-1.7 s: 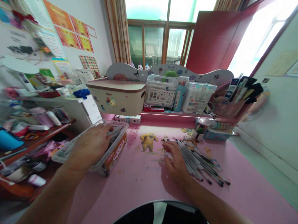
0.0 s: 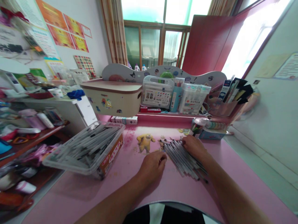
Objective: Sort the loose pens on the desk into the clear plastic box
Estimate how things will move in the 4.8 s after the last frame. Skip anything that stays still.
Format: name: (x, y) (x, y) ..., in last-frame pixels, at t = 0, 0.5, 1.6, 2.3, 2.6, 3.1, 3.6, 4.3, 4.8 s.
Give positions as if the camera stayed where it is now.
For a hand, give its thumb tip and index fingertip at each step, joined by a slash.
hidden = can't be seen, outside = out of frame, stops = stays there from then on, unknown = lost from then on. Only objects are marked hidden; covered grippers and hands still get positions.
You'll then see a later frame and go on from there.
translucent grey pen with black tip: hidden hidden (155, 164) (145, 163) (142, 165) (137, 168) (137, 168) stops
left hand: (164, 160)/(167, 164) (163, 161)/(166, 165) (165, 151)/(165, 156) (159, 156)/(164, 148) (158, 162)/(165, 152) (155, 170)/(166, 158) (155, 169)/(164, 157) (153, 168)/(164, 158) (155, 164)/(164, 154)
right hand: (186, 144)/(183, 145) (187, 139)/(185, 139) (161, 143)/(162, 147) (160, 157)/(156, 156) (157, 162)/(155, 163) (155, 167)/(158, 170) (154, 166)/(155, 169) (156, 165)/(152, 167) (155, 165)/(152, 157)

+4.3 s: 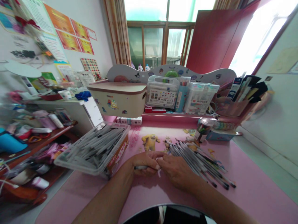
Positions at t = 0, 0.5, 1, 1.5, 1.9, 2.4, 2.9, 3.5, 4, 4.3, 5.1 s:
translucent grey pen with black tip: (141, 167) (142, 167) (155, 143) (153, 141) (151, 141) (152, 140) (151, 140) (152, 140) (151, 140) (152, 141) (149, 143)
left hand: (159, 170)/(170, 159) (161, 166)/(170, 155) (159, 142)/(156, 141) (157, 139)/(154, 140) (156, 139)/(153, 140) (156, 140)/(153, 139) (157, 140)/(153, 139) (157, 140)/(154, 139) (156, 140)/(153, 138) (156, 140)/(154, 138) (152, 136)/(148, 140)
right hand: (162, 167)/(158, 168) (161, 167)/(157, 158) (165, 151)/(163, 161) (165, 151)/(165, 162) (163, 151)/(164, 156) (166, 147)/(165, 155) (166, 147)/(166, 155) (164, 150)/(167, 156) (164, 150)/(165, 157) (163, 153)/(165, 156) (167, 161)/(166, 159)

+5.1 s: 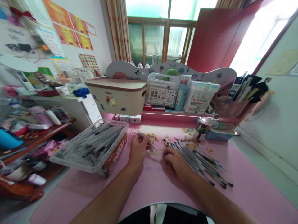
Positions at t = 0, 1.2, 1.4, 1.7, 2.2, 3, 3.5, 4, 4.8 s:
translucent grey pen with black tip: (147, 141) (157, 150) (154, 156) (159, 158) (159, 158) (135, 136) hidden hidden hidden
left hand: (150, 134)/(147, 138) (159, 143)/(160, 142) (156, 142)/(157, 144) (161, 149)/(164, 147) (161, 147)/(164, 146) (138, 145)/(138, 142) (103, 127)/(105, 125) (101, 131)/(107, 129) (94, 143)/(100, 141)
right hand: (165, 159)/(165, 157) (160, 156)/(164, 158) (164, 156)/(164, 153) (169, 157)/(165, 152) (167, 162)/(157, 151) (171, 154)/(166, 146) (170, 155)/(164, 147) (171, 155)/(164, 149) (170, 156)/(164, 150)

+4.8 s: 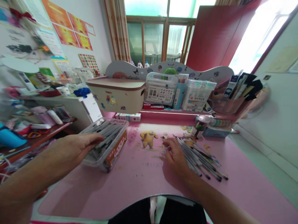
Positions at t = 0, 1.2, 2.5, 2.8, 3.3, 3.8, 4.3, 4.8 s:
translucent grey gel pen: hidden hidden (157, 145) (153, 139) (153, 138) (152, 137) (150, 151) (151, 141)
left hand: (96, 140)/(102, 139) (163, 147)/(161, 146) (154, 136)/(153, 136) (157, 138)/(158, 141) (158, 138)/(155, 140) (156, 137)/(155, 140) (156, 140)/(154, 136) (156, 146)/(158, 143)
right hand: (168, 153)/(162, 147) (187, 142)/(188, 145) (158, 146)/(158, 151) (156, 149)/(157, 152) (154, 148)/(154, 148) (155, 148)/(153, 148) (160, 146)/(159, 152) (163, 141)/(164, 152)

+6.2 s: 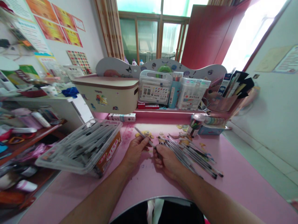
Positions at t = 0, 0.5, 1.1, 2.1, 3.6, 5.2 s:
translucent grey gel pen: (143, 136) (143, 136) (143, 136) (139, 139) (153, 161) (82, 141)
left hand: (150, 138)/(150, 140) (149, 138)/(150, 140) (150, 138)/(151, 139) (137, 134)/(137, 132) (160, 163)/(162, 150) (90, 137)/(89, 133)
right hand: (155, 146)/(156, 152) (154, 148)/(157, 151) (154, 146)/(155, 151) (153, 153)/(155, 155) (172, 133)/(169, 140) (160, 145)/(159, 146)

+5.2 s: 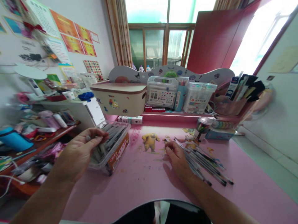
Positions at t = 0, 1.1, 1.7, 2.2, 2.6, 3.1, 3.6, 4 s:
left hand: (103, 137)/(103, 133) (123, 146)/(130, 138) (165, 148)/(164, 146) (173, 167)/(177, 163) (177, 171)/(182, 163) (158, 141)/(157, 140) stops
right hand: (166, 147)/(165, 148) (165, 151)/(163, 152) (214, 164)/(213, 166) (209, 163)/(206, 161) (204, 157)/(202, 160) (157, 150)/(158, 155) (160, 152)/(157, 154) (159, 153)/(157, 153)

